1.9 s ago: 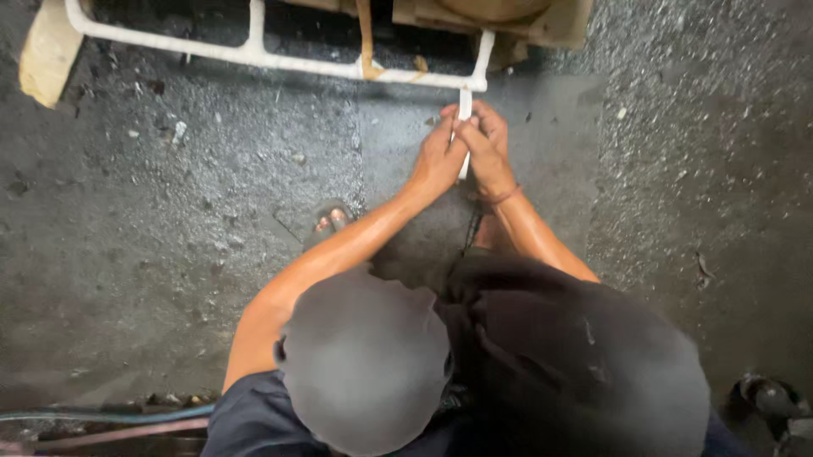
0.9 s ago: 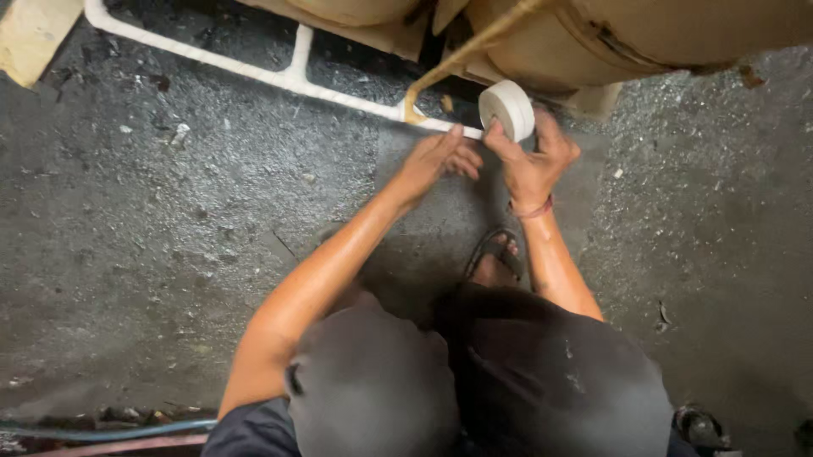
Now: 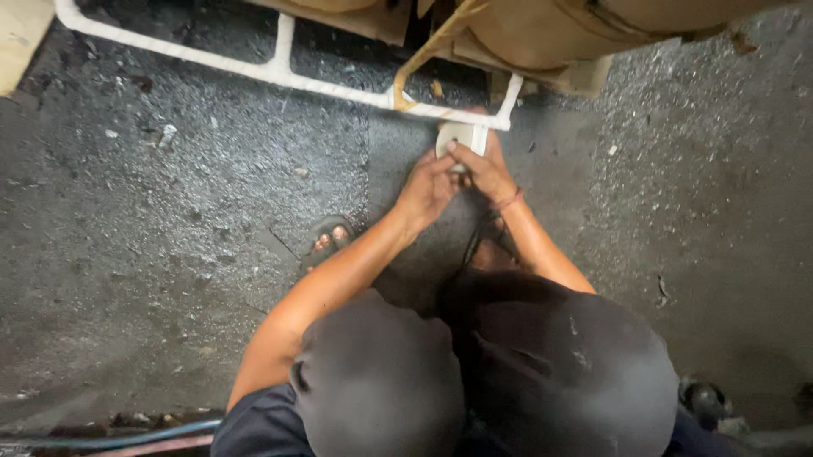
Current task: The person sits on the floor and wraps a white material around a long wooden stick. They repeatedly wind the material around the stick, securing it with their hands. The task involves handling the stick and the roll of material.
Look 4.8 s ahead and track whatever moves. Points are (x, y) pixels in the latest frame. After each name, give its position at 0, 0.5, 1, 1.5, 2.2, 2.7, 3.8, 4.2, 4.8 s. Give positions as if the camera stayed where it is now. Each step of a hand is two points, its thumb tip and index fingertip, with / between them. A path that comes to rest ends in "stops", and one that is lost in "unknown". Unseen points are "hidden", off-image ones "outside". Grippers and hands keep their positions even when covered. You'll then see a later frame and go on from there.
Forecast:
roll of white tape: (460, 145) (476, 147) (490, 163) (495, 144) (454, 99) (465, 149) (470, 115) (438, 79) (451, 151)
left hand: (453, 154)/(463, 145) (491, 131)/(498, 134) (490, 136)/(503, 138) (465, 129)/(490, 142) (443, 126)/(437, 86) (432, 150)/(441, 139) (438, 125)/(461, 122) (434, 96)/(424, 53) (422, 154)/(428, 138)
right hand: (453, 148)/(459, 123) (469, 143)/(476, 136) (470, 174)/(504, 147) (479, 151)/(507, 141) (465, 149)/(502, 139) (457, 144)/(461, 128) (457, 125)/(485, 105) (426, 93)/(463, 62) (443, 141)/(445, 122)

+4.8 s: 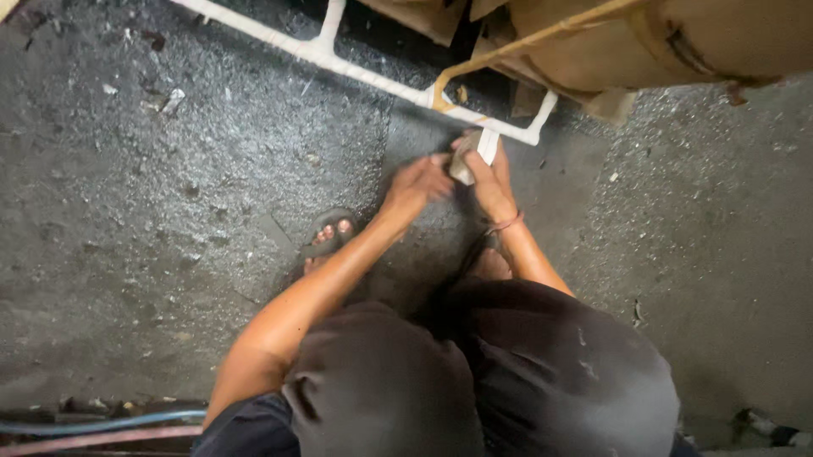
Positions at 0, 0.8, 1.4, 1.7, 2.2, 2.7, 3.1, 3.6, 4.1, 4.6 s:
roll of white tape: (471, 156) (487, 172) (503, 122) (466, 86) (444, 97) (452, 162) (471, 141) (474, 166) (488, 113) (457, 70)
left hand: (443, 154)/(449, 139) (492, 139)/(507, 148) (453, 122)/(465, 117) (441, 122)/(463, 62) (432, 119)/(423, 68) (431, 150)/(439, 138) (473, 164)/(469, 122) (479, 163)/(474, 133) (454, 126)/(463, 129) (454, 96)/(455, 46)
right hand: (467, 145)/(469, 128) (461, 187)/(505, 154) (491, 128)/(515, 120) (453, 102)/(484, 77) (465, 141)/(486, 138) (457, 152)/(459, 140) (461, 135)/(472, 126) (458, 200)/(495, 150) (476, 121)/(502, 103) (436, 75)/(467, 51)

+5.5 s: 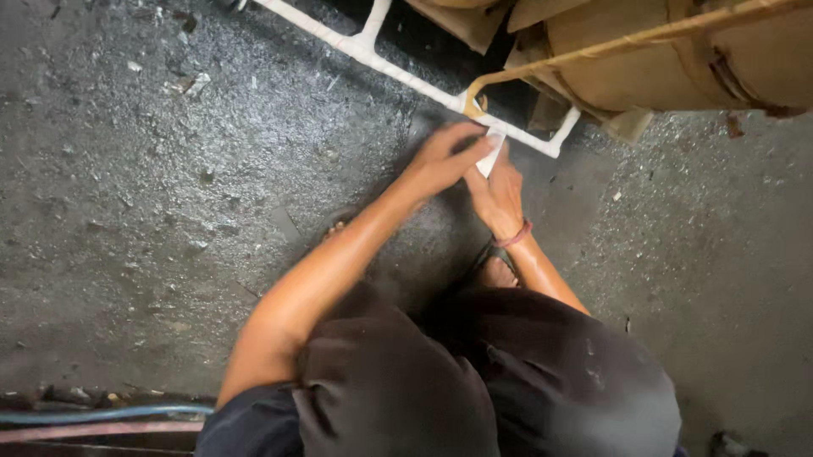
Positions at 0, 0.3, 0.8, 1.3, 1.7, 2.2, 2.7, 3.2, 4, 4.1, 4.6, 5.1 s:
roll of white tape: (486, 155) (501, 160) (501, 168) (514, 108) (499, 73) (453, 146) (477, 140) (485, 160) (516, 110) (512, 101) (497, 81) (495, 66)
left hand: (481, 144)/(482, 135) (508, 137)/(521, 137) (510, 146)/(515, 135) (462, 117)/(476, 108) (481, 82)/(493, 56) (445, 162)/(451, 147) (485, 139)/(478, 120) (480, 127)/(493, 131) (462, 79)/(484, 70) (465, 77)/(491, 72) (479, 78)/(494, 66) (470, 75)/(479, 57)
right hand: (467, 160)/(488, 140) (479, 157)/(505, 138) (470, 186)/(510, 149) (504, 106)/(519, 95) (480, 79)/(508, 74) (449, 159)/(459, 129) (455, 153)/(475, 131) (457, 189)/(503, 136) (516, 102)/(519, 105) (519, 91)/(520, 97) (470, 117)/(507, 51) (490, 86)/(512, 48)

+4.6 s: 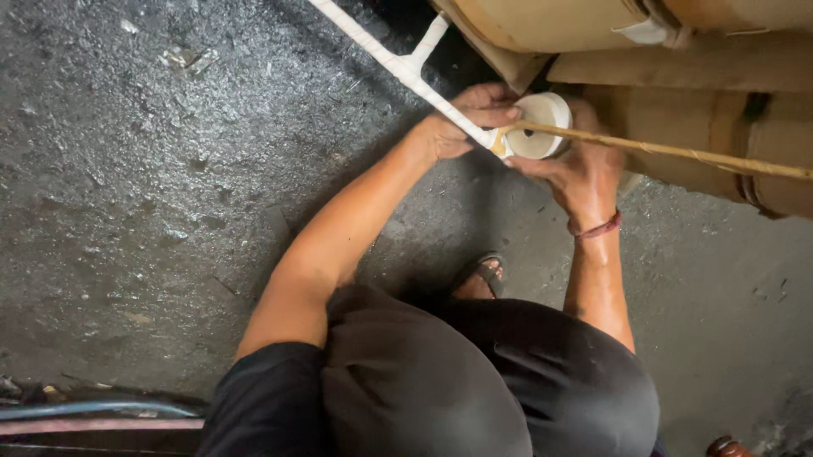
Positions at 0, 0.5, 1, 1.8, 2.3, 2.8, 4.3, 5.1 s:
roll of white tape: (537, 126) (533, 107) (502, 135) (493, 177) (487, 195) (502, 193) (538, 101) (469, 141)
left hand: (518, 116)/(530, 105) (503, 108)/(513, 91) (484, 152)/(482, 112) (490, 170)/(490, 159) (510, 179)/(503, 164) (519, 162)/(498, 159) (509, 121)/(523, 80) (464, 158)/(469, 155)
right hand: (511, 157)/(561, 104) (530, 128)/(558, 98) (515, 145)/(530, 117) (473, 183)/(492, 173) (482, 192)/(477, 184) (480, 217)/(527, 187) (581, 113)/(545, 91) (469, 198)/(487, 198)

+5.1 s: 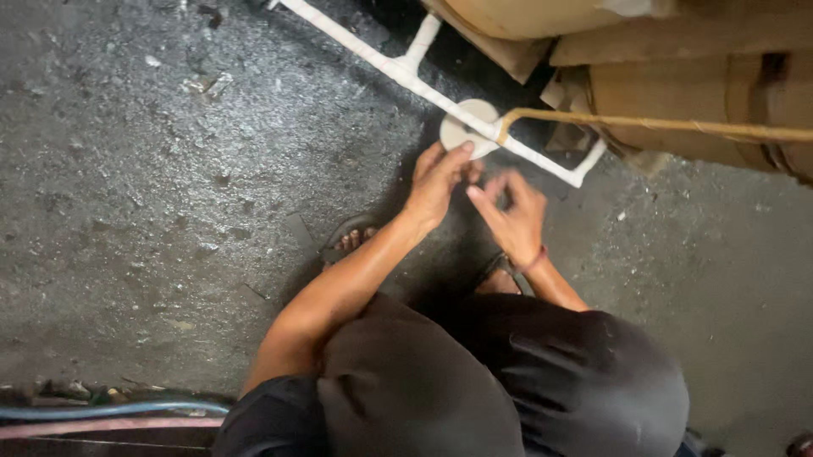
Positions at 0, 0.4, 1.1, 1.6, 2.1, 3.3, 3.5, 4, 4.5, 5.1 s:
roll of white tape: (471, 129) (466, 164) (510, 158) (542, 131) (511, 107) (573, 144) (551, 148) (501, 157) (479, 177) (495, 192)
left hand: (467, 148)/(474, 145) (463, 193)/(459, 200) (541, 156)/(545, 127) (555, 151)/(549, 111) (522, 100)/(498, 70) (578, 174)/(607, 150) (566, 163)/(585, 138) (506, 177)/(494, 140) (509, 163)/(504, 148) (513, 185)/(507, 162)
right hand: (476, 188)/(495, 187) (474, 154)/(465, 154) (525, 152)/(487, 135) (522, 153)/(484, 175) (487, 124)/(512, 92) (537, 167)/(558, 143) (538, 141)/(555, 121) (487, 166)/(498, 135) (501, 177)/(470, 163) (501, 178)/(468, 162)

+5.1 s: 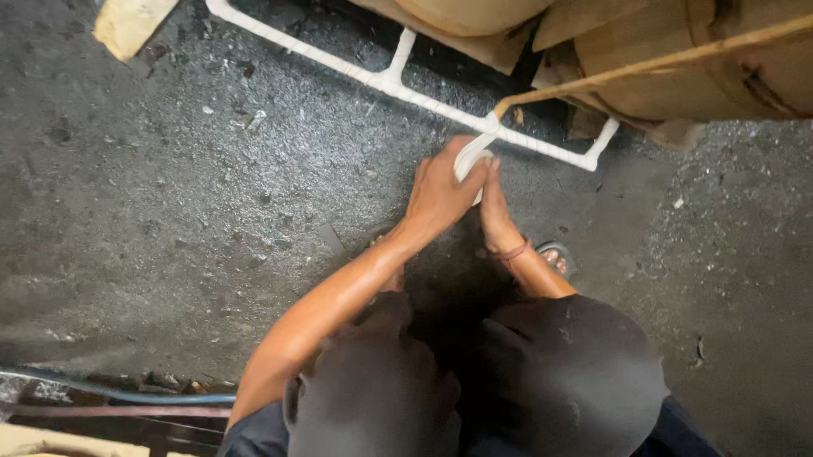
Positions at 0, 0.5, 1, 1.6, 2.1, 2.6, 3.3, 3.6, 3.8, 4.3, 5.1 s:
roll of white tape: (471, 170) (498, 100) (516, 62) (478, 89) (409, 88) (404, 96) (418, 82) (416, 66) (425, 50) (413, 21) (483, 10)
left hand: (486, 159)/(481, 139) (513, 94)/(497, 56) (531, 50)/(512, 21) (482, 84)/(462, 53) (416, 64)/(403, 44) (411, 64)/(398, 46) (347, 62)/(309, 33) unknown
right hand: (497, 161)/(469, 153) (499, 121)/(461, 109) (547, 105)/(555, 105) (488, 125)/(508, 108) (430, 117)/(447, 65) (418, 101)/(429, 60) (397, 119)/(408, 29) (394, 105)/(417, 20) (404, 90)/(431, 3) (383, 64)/outside (489, 50)/outside

